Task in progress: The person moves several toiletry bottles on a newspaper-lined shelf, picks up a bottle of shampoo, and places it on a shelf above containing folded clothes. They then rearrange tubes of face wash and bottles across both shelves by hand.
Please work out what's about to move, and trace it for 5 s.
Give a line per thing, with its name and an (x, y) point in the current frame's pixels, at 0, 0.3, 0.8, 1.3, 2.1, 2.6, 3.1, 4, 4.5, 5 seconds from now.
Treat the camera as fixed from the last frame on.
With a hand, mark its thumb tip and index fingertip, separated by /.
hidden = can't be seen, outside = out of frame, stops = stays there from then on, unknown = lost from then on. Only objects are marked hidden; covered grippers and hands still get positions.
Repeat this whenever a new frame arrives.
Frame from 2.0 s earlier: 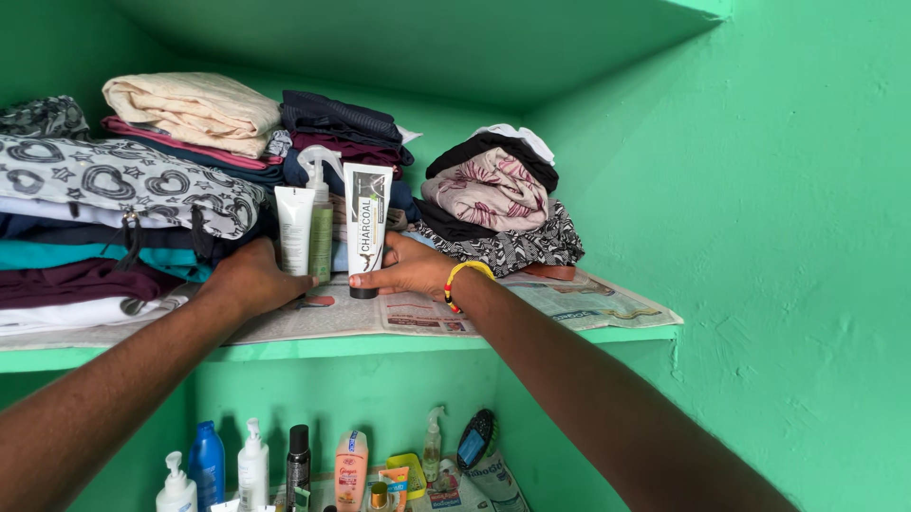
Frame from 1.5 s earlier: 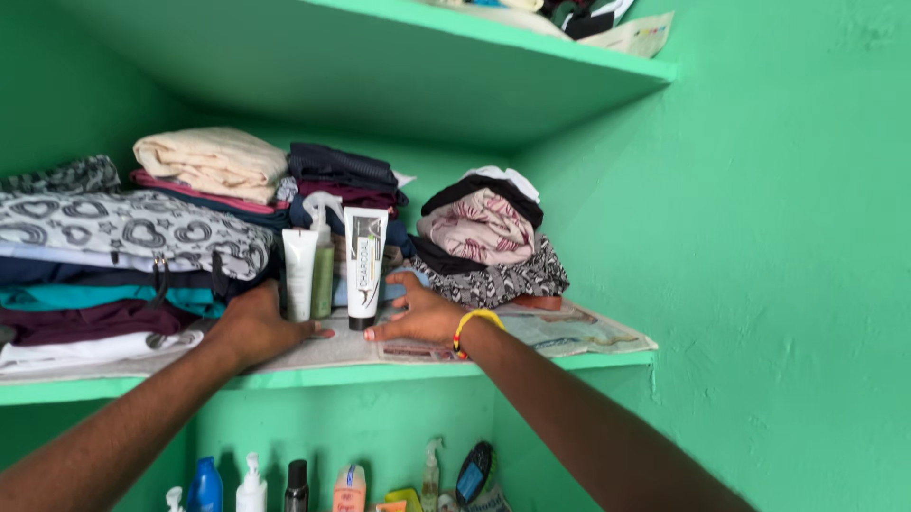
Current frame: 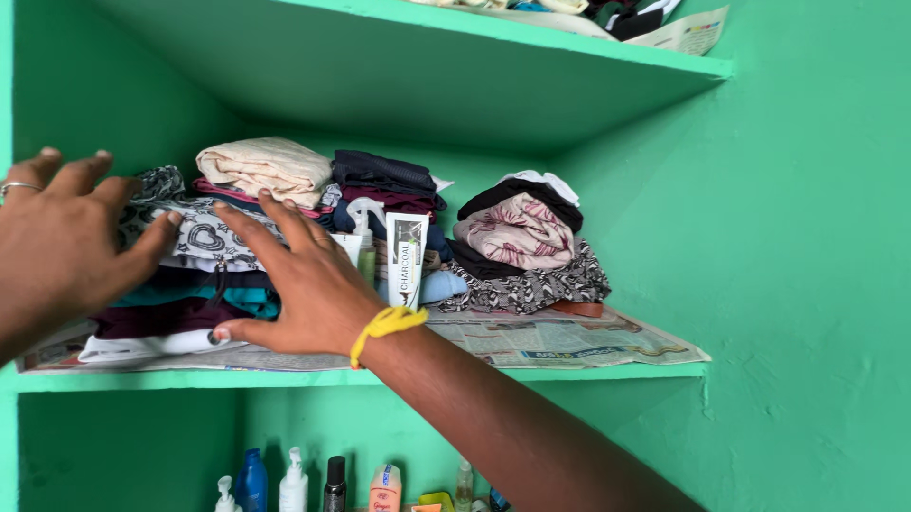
folded clothes stack with cream cloth on top: (266, 176) (266, 176) (266, 176) (266, 176) (295, 169) (303, 167) (292, 151) (281, 173) (284, 165) (279, 164)
folded clothes stack with heart-print top: (192, 273) (186, 271) (186, 273) (155, 272) (209, 280) stops
left hand: (172, 223)/(125, 184) (175, 248)/(131, 201) (147, 312)/(160, 199) (198, 171)/(172, 172) (298, 224)/(317, 155) (294, 205)/(307, 145) (291, 186)/(279, 135) (211, 196)/(215, 165) (234, 205)/(228, 158) (235, 189)/(225, 153)
right hand: (222, 340)/(222, 206) (232, 351)/(198, 221) (249, 333)/(199, 213) (194, 280)/(217, 217) (360, 180)/(367, 130) (388, 195)/(365, 130) (404, 197)/(366, 140) (248, 189)/(245, 135) (277, 223)/(254, 149) (290, 191)/(255, 144)

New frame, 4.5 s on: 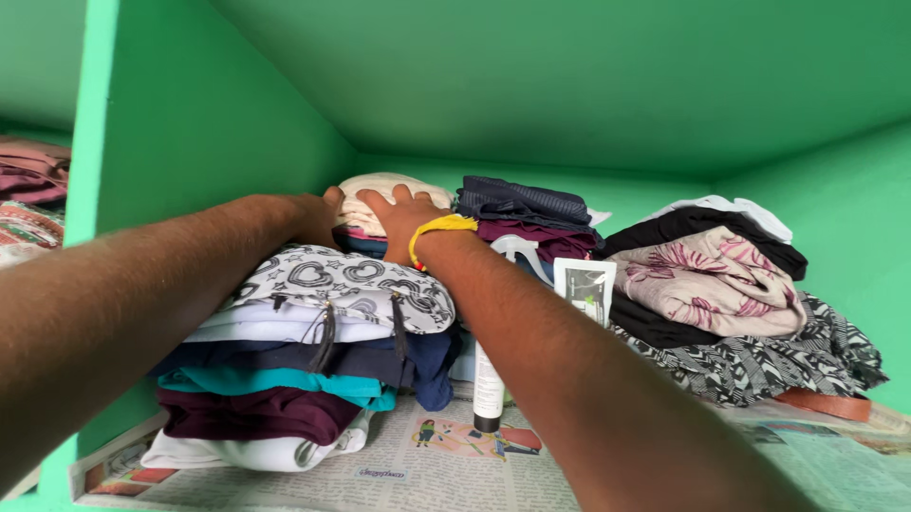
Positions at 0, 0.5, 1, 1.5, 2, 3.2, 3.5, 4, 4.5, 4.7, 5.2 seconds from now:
folded clothes stack with cream cloth on top: (394, 210) (397, 213) (419, 256) stops
pile of pink floral and black clothes: (709, 289) (709, 289) (709, 289) (709, 289) (709, 289) (742, 286) (735, 280) (758, 300) (761, 293) (782, 336) (808, 328)
left hand: (338, 260)/(334, 207) (339, 241)/(332, 201) (327, 239)/(322, 208) (513, 205)/(538, 164) (715, 203)/(691, 159) (718, 312)/(723, 265) (721, 307)/(724, 255) (756, 369)/(772, 293) (823, 384)/(857, 305) (817, 329)/(856, 256) (660, 237)/(607, 144)
right hand: (385, 280)/(363, 193) (398, 241)/(363, 189) (434, 220)/(434, 172) (650, 159)/(664, 168) (778, 265)/(750, 215) (791, 311)/(761, 279) (798, 313)/(779, 273) (829, 356)/(808, 290) (797, 339)/(786, 315) (793, 334)/(796, 291) (820, 242)/(792, 187)

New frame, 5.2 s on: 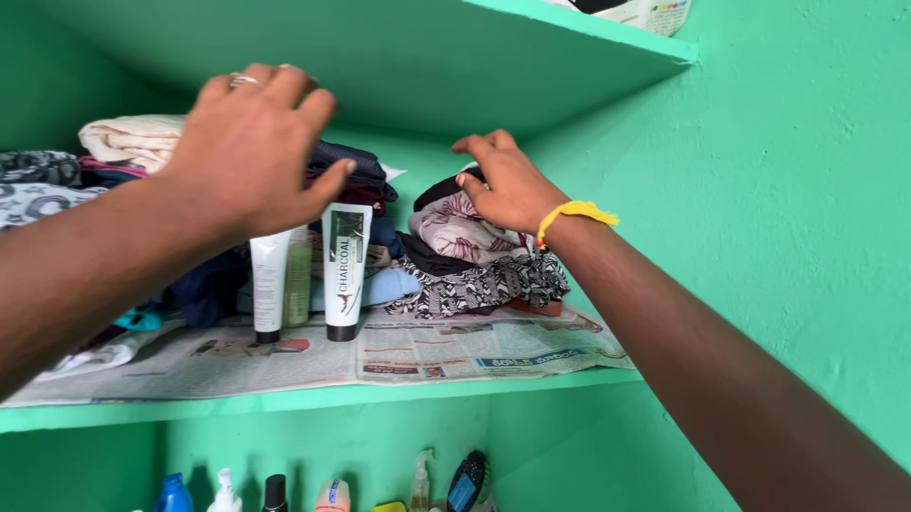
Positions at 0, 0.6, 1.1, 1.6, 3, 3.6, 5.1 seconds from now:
left hand: (342, 170)/(311, 109) (221, 268)/(189, 192) (290, 276)/(252, 208) (299, 298)/(270, 234) (280, 313)/(268, 318) (283, 335)/(274, 325) (284, 330)/(249, 307)
right hand: (465, 181)/(459, 147) (413, 241)/(421, 179) (367, 274)/(400, 218) (342, 298)/(368, 268) (338, 320)/(337, 297) (343, 330)/(338, 306) (359, 338)/(373, 297)

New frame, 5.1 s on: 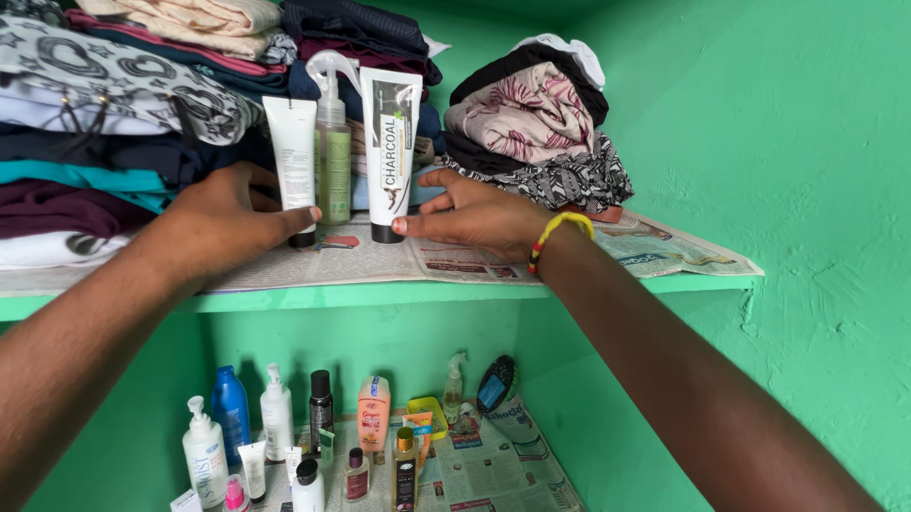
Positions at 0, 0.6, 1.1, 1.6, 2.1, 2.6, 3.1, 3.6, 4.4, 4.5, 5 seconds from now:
left hand: (312, 220)/(270, 195) (288, 233)/(246, 179) (294, 314)/(282, 253) (290, 360)/(284, 291) (330, 446)/(320, 375) outside/(360, 456) outside/(369, 480) (393, 493)/(384, 465) (401, 481)/(386, 463) (402, 480)/(387, 464) (403, 488)/(387, 472)
right hand: (400, 230)/(409, 191) (438, 243)/(447, 202) (439, 307)/(440, 264) (421, 335)/(439, 292) (395, 421)/(395, 367) outside/(398, 476) outside/(406, 478) (414, 486)/(420, 447) (434, 381)/(438, 366) (423, 364)/(427, 350) (364, 364)/(371, 337)

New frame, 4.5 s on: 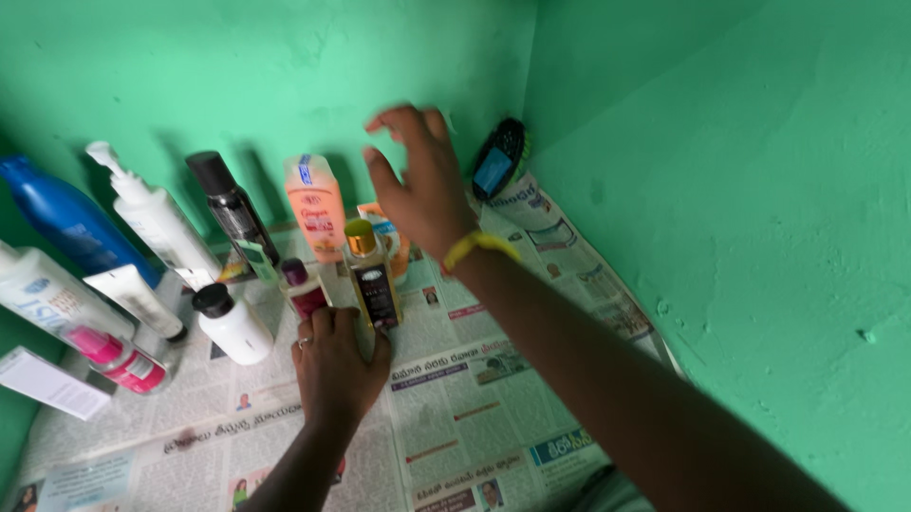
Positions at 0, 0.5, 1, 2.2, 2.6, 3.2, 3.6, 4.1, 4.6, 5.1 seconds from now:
left hand: (379, 335)/(353, 317) (381, 345)/(355, 327) (379, 348)/(352, 330) (192, 231)/outside unknown
right hand: (374, 157)/(375, 127) (290, 180)/(294, 138) (321, 207)/(309, 173) outside unknown

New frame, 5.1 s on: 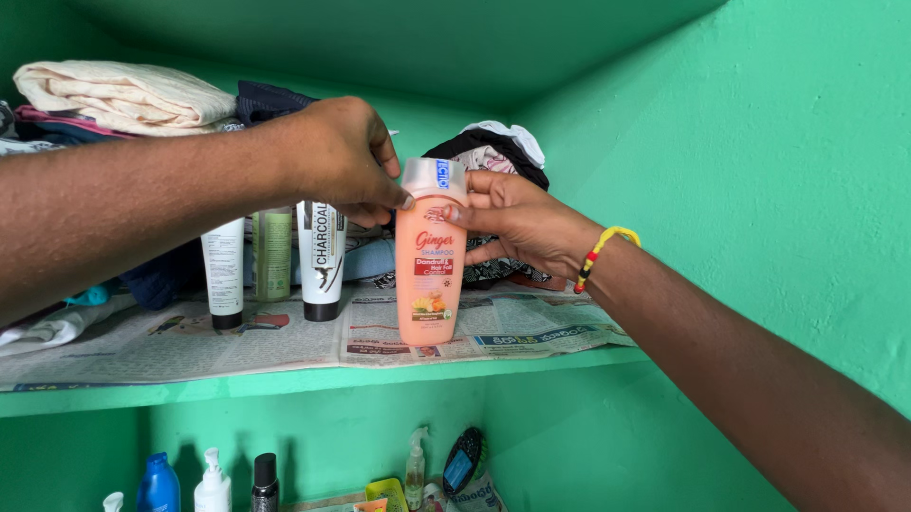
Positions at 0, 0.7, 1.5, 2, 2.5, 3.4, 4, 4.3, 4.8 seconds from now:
peach ginger shampoo bottle: (431, 253) (405, 243) (380, 229) (378, 225) (380, 226) stops
left hand: (409, 200)/(383, 185) (391, 183)/(402, 143) (332, 208)/(354, 191) (329, 222)/(344, 212) (326, 223)/(346, 212) (333, 210)/(357, 182) (314, 191)/(302, 132) (247, 190)/(227, 92) (175, 343)/(154, 276)
right hand: (442, 221)/(427, 201) (413, 264)/(402, 234) (385, 245)/(375, 228) (380, 272)/(368, 258) (384, 273)/(372, 259) (386, 276)/(372, 264) (412, 233)/(410, 232) (425, 231)/(443, 208) (363, 373)/(370, 315)

